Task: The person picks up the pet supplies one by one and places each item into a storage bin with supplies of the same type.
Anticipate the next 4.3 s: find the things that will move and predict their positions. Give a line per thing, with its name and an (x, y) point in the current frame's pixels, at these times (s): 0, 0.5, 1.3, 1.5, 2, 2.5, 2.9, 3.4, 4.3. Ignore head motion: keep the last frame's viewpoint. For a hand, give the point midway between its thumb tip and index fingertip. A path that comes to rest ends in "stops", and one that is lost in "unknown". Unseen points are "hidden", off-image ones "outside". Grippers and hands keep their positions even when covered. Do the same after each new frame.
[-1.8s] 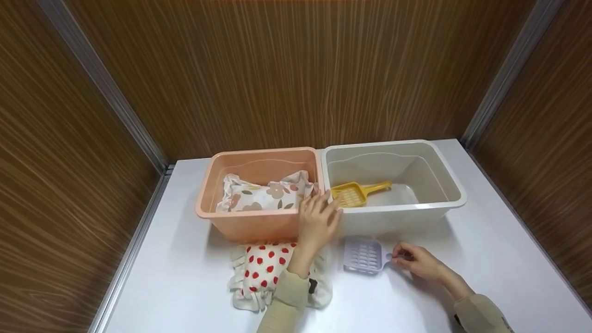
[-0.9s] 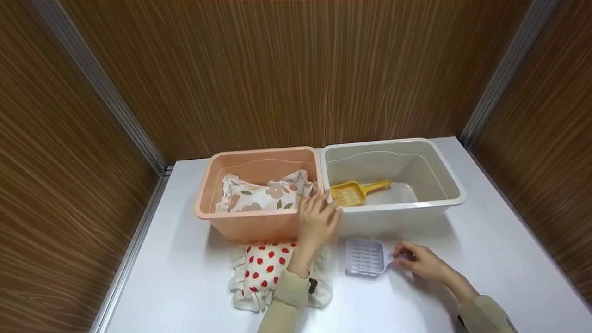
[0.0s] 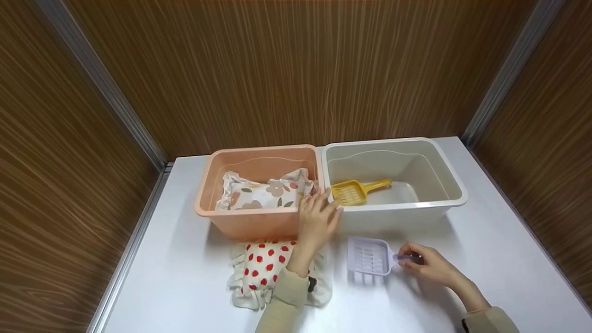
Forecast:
lavender litter scoop: (382, 257) (386, 259) (391, 254) (392, 254) (395, 251) (397, 246) (399, 243) (400, 239) (403, 219)
right hand: (404, 258) (408, 259) (415, 254) (415, 253) (419, 253) (421, 250) (423, 246) (423, 240) (430, 221)

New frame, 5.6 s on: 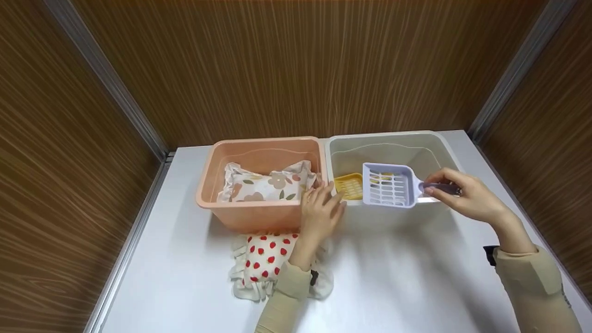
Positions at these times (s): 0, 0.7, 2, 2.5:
lavender litter scoop: (404, 187) (407, 172) (402, 154) (400, 147)
right hand: (432, 187) (432, 174) (426, 154) (423, 145)

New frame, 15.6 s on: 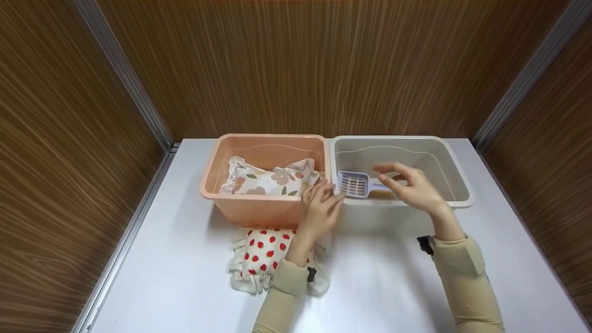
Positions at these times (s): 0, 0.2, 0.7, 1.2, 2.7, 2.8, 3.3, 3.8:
left hand: (348, 196) (346, 198) (334, 205) (323, 213) (291, 235) (289, 236) (279, 240) (267, 238)
right hand: (381, 171) (376, 180) (360, 194) (357, 197) (331, 185) stops

